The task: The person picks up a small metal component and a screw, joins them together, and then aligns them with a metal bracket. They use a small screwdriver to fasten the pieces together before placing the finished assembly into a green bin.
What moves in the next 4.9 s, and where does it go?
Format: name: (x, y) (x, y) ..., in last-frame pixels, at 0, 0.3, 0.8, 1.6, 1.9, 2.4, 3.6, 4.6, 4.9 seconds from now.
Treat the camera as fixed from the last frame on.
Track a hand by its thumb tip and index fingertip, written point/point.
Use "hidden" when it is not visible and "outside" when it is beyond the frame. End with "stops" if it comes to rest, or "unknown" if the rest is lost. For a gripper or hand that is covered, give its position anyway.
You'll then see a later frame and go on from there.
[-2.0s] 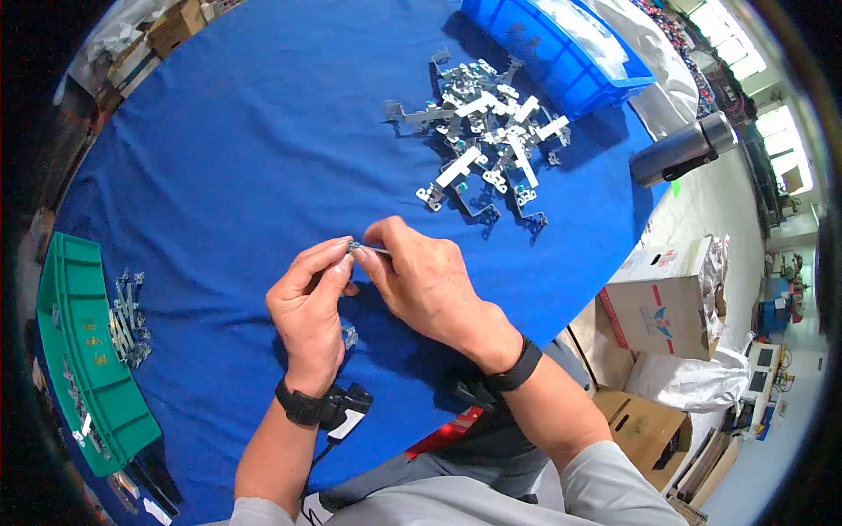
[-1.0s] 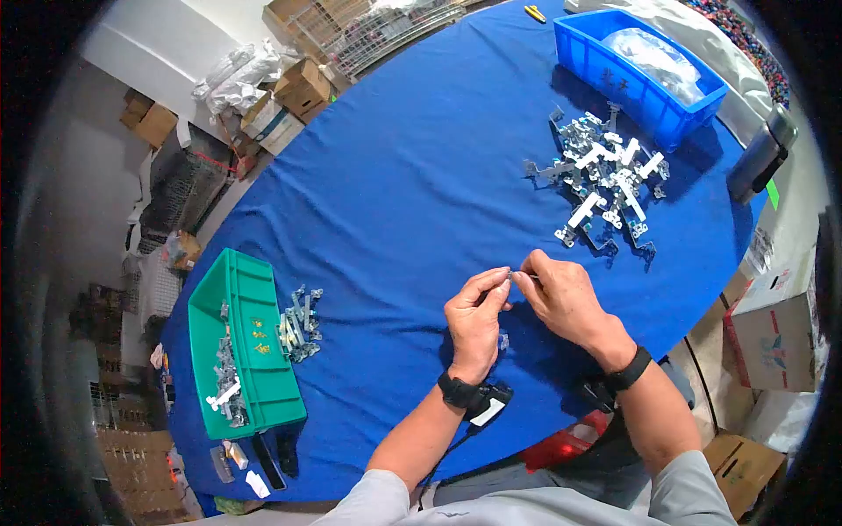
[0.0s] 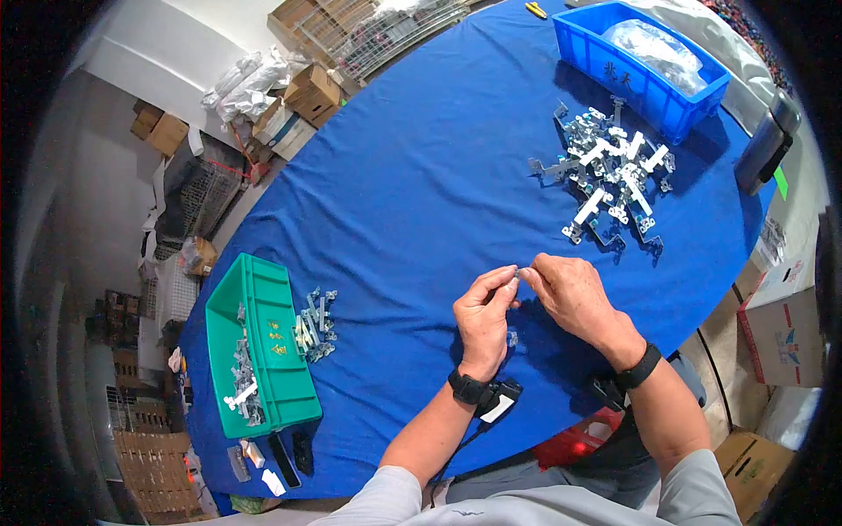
thin metal screwdriver tool: (525, 268) hidden hidden (534, 272) (530, 270) hidden hidden hidden (557, 240)
right hand: (526, 276)/(540, 274) (524, 272)/(541, 278) (526, 272)/(539, 273) (529, 273)/(541, 269) (529, 273)/(537, 267) (521, 273)/(539, 274) (524, 274)/(539, 272) (570, 243)/(576, 231) (564, 244)/(572, 233)

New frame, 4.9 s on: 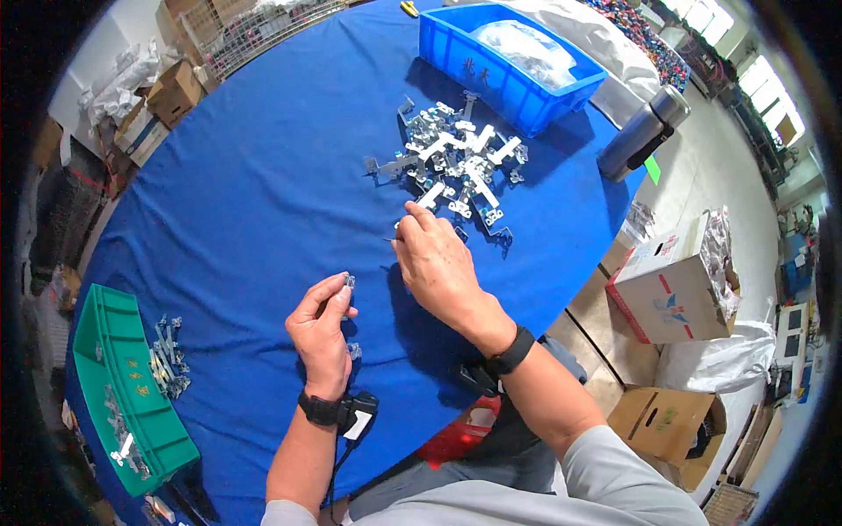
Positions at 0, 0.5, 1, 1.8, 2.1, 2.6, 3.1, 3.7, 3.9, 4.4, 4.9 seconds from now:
thin metal screwdriver tool: (392, 241) (375, 242) (360, 268) (353, 286) (353, 288) (354, 291) (352, 294) (352, 297) (349, 298) (352, 303) (342, 322)
bent metal bracket: (350, 317) (351, 316) (351, 315) (187, 326) hidden hidden hidden hidden hidden hidden hidden
bunch of metal brackets: (168, 359) (168, 359) (168, 359) (168, 359) (175, 344) (174, 345) (81, 344) (96, 354) (105, 378) hidden hidden
bent metal bracket: (428, 199) (419, 197) (395, 205) (376, 230) (374, 234) (373, 242) (368, 245) (365, 245) (363, 245) (365, 248) (347, 268)
left hand: (344, 289)/(343, 275) (345, 289)/(344, 276) (345, 288)/(344, 274) (181, 316)/(184, 306) (174, 336)/(144, 321) (175, 352)/(157, 339) (92, 352)/(85, 336) (101, 355)/(84, 346) (92, 354)/(73, 340) (228, 331)/(230, 306) (337, 257)/(333, 243)
right hand: (400, 244)/(408, 232) (383, 247)/(389, 239) (370, 270)/(378, 262) (364, 289)/(367, 280) (366, 291)/(367, 280) (364, 291)/(368, 284) (362, 295)/(368, 289) (362, 297)/(365, 290) (359, 301)/(361, 293) (360, 307)/(364, 295) (354, 324)/(352, 314)

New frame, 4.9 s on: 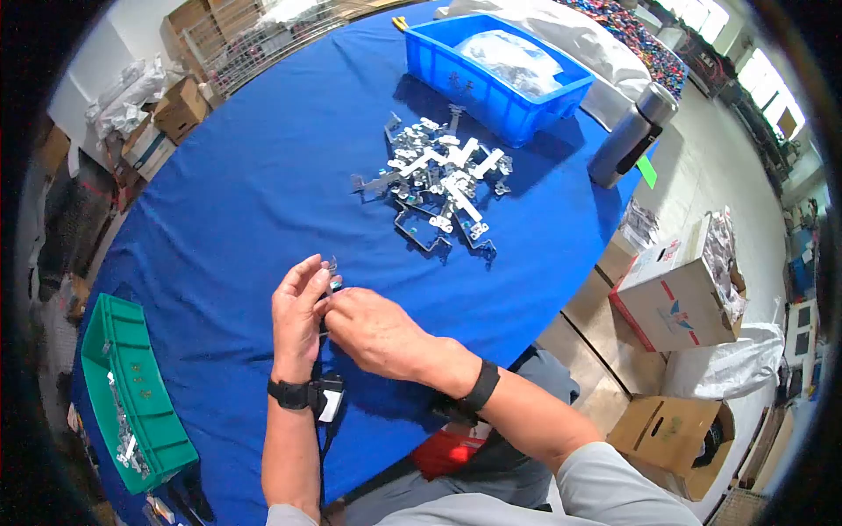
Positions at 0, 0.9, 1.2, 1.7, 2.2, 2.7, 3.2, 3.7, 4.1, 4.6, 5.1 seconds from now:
thin metal screwdriver tool: (325, 334) (331, 294) (370, 269) (357, 285) (351, 283) (357, 285) (354, 282) (355, 282) (349, 282) (346, 284) (354, 284)
bent metal bracket: (330, 283) (326, 310) (327, 316) (332, 322) stops
left hand: (323, 273)/(321, 259) (323, 290)/(322, 267) (327, 291)/(319, 270) (331, 293)/(327, 277) stops
right hand: (336, 335)/(335, 326) (338, 297)/(339, 297) (362, 270)/(370, 272) (352, 287)/(360, 284) stops

